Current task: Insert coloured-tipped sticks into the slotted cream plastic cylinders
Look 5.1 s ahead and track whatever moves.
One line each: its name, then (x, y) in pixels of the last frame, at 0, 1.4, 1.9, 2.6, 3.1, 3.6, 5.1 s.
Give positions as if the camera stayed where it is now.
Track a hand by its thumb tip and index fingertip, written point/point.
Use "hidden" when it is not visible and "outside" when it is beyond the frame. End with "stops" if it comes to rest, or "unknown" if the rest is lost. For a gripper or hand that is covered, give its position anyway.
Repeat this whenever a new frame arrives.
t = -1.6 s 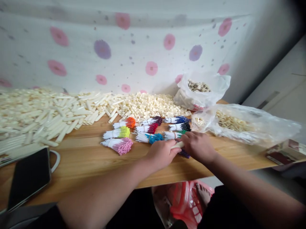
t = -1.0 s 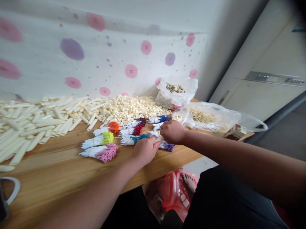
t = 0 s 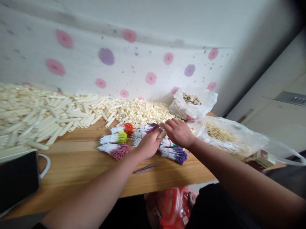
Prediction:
slotted cream plastic cylinder: (162, 134) (133, 121) (134, 123) (143, 133) (142, 132) (141, 135) (146, 131)
orange-tipped white stick: hidden (143, 129) (161, 124) (150, 135) (148, 137) hidden (147, 131)
left hand: (162, 138)/(165, 132) (133, 121)/(136, 124) (134, 120)/(137, 129) (148, 139)/(146, 141) (149, 137)/(147, 140) (146, 137)/(146, 136) (146, 135)/(145, 131)
right hand: (166, 129)/(162, 125) (155, 126)/(154, 128) (164, 125)/(164, 126) (154, 136)/(151, 135) (152, 135)/(152, 135) unknown

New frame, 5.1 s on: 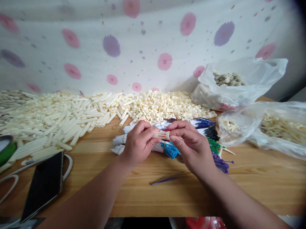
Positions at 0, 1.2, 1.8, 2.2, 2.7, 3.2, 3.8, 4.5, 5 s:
slotted cream plastic cylinder: (161, 135) (136, 121) (144, 126) (144, 132) (146, 135) (148, 138) (150, 136) (150, 134) (150, 127)
yellow-tipped white stick: hidden hidden (156, 128) (154, 141) (166, 143) (161, 142) (163, 134) (156, 133) (152, 127)
left hand: (161, 140)/(160, 132) (142, 125)/(139, 127) (155, 132)/(152, 137) (157, 141)/(155, 143) (154, 135)/(152, 139) (156, 138)/(153, 142) (155, 143)/(153, 135) (149, 137)/(155, 132) (151, 132)/(150, 128)
right hand: (171, 138)/(167, 138) (153, 130)/(151, 131) (160, 128)/(157, 124) (159, 137)/(159, 137) (176, 150)/(170, 156) (169, 144)/(161, 148) (168, 139)/(167, 138) (162, 135)/(157, 135) (159, 130)/(155, 130)

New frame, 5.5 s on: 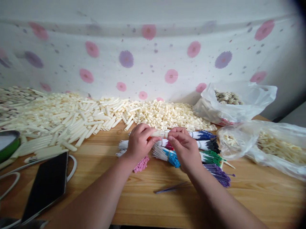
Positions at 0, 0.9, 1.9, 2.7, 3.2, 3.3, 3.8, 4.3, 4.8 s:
slotted cream plastic cylinder: (160, 134) (159, 133) (133, 122) (138, 130) (163, 145) (162, 143) (155, 136) (155, 138) (158, 144)
pink-tipped white stick: hidden hidden hidden hidden hidden hidden (164, 137) (187, 144) (173, 146)
left hand: (162, 138)/(157, 131) (161, 136)/(159, 134) (139, 123)/(137, 127) (141, 130)/(139, 134) (163, 148)/(157, 150) (163, 147)/(159, 151) (164, 141)/(161, 147) (164, 139)/(162, 142) (166, 143)/(162, 147)
right hand: (169, 136)/(166, 136) (166, 139)/(166, 134) (143, 150)/(143, 153) (142, 156)/(143, 160) (167, 145)/(167, 149) (168, 143)/(166, 144) (169, 138)/(166, 135) (211, 155)/(210, 155) (182, 152)/(179, 151)

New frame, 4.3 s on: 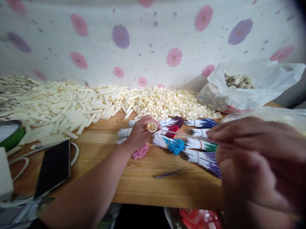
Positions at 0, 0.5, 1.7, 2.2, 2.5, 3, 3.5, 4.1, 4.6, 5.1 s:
slotted cream plastic cylinder: (152, 127) (155, 133) (161, 129) (162, 124) (161, 124) (150, 122) (155, 124) stops
pink-tipped white stick: (184, 134) (169, 136) (167, 130) hidden hidden hidden hidden hidden hidden hidden
left hand: (161, 128)/(159, 131) (163, 132)/(160, 136) (161, 132)/(163, 129) (162, 130)/(159, 122) (161, 128)/(157, 122) (156, 123)/(152, 126) (155, 126)/(154, 129) (156, 125)/(154, 129) (155, 126)/(154, 128) (152, 126)/(152, 127)
right hand: (213, 147)/(211, 148) (179, 143)/(175, 142) (172, 131)/(169, 131) (170, 127)/(168, 128) (171, 127)/(167, 127) (181, 119)/(180, 120) (182, 122)/(182, 121) (184, 123)/(180, 120) (173, 123)/(171, 122) (180, 119)/(178, 121)

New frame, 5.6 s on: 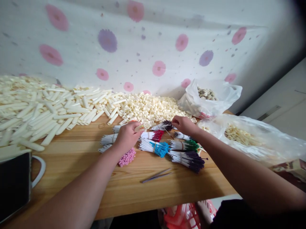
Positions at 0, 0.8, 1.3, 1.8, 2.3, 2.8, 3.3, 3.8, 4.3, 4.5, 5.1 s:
slotted cream plastic cylinder: (142, 127) (136, 127) (137, 126) (138, 126) (144, 129) (173, 136) (163, 139) (167, 144) (168, 145) (169, 146) (175, 141)
brown-tipped white stick: (169, 133) (170, 129) (171, 127) (171, 123) (160, 139) (189, 137) (177, 137) (231, 154) (208, 152) (208, 152) (195, 140)
left hand: (143, 129)/(141, 131) (139, 127)/(137, 129) (141, 127)/(139, 129) (146, 129)/(144, 130) (161, 137)/(158, 136) (179, 140)/(178, 143) (174, 140)/(173, 142) (173, 140)/(174, 142) (176, 143)/(176, 146) (176, 144)/(176, 147) (180, 146)/(176, 137)
right hand: (174, 124)/(172, 125) (168, 135)/(170, 136) (172, 129)/(172, 132) (170, 130)/(172, 133) (168, 143)/(166, 141) (200, 137)/(198, 132) (186, 139)/(182, 137) (242, 169)/(243, 159) (218, 160)/(212, 161) (217, 159)/(212, 161) (201, 146)/(196, 144)

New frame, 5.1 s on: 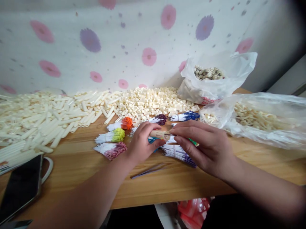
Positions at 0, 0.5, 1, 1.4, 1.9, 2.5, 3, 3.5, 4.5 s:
slotted cream plastic cylinder: (160, 135) (164, 135) (161, 130) (157, 127) (154, 119) (137, 118) (143, 120) (157, 134) (152, 140)
brown-tipped white stick: (170, 134) (166, 134) (163, 130) (158, 127) hidden hidden hidden hidden hidden
red-tipped white stick: hidden hidden hidden hidden hidden hidden (156, 123) (158, 150) hidden
left hand: (165, 140)/(162, 130) (162, 136)/(162, 133) (159, 133)/(156, 128) (157, 130)/(154, 126) (150, 122)/(151, 125) (144, 120)/(144, 122) (146, 124)/(147, 125) (166, 142)/(165, 148) (159, 135)/(161, 138)
right hand: (179, 140)/(170, 137) (176, 133)/(175, 136) (171, 130)/(169, 132) (170, 131)/(166, 129) (169, 128)/(164, 120) (152, 126)/(152, 128) (166, 122)/(165, 123) (171, 138)/(171, 138) unknown

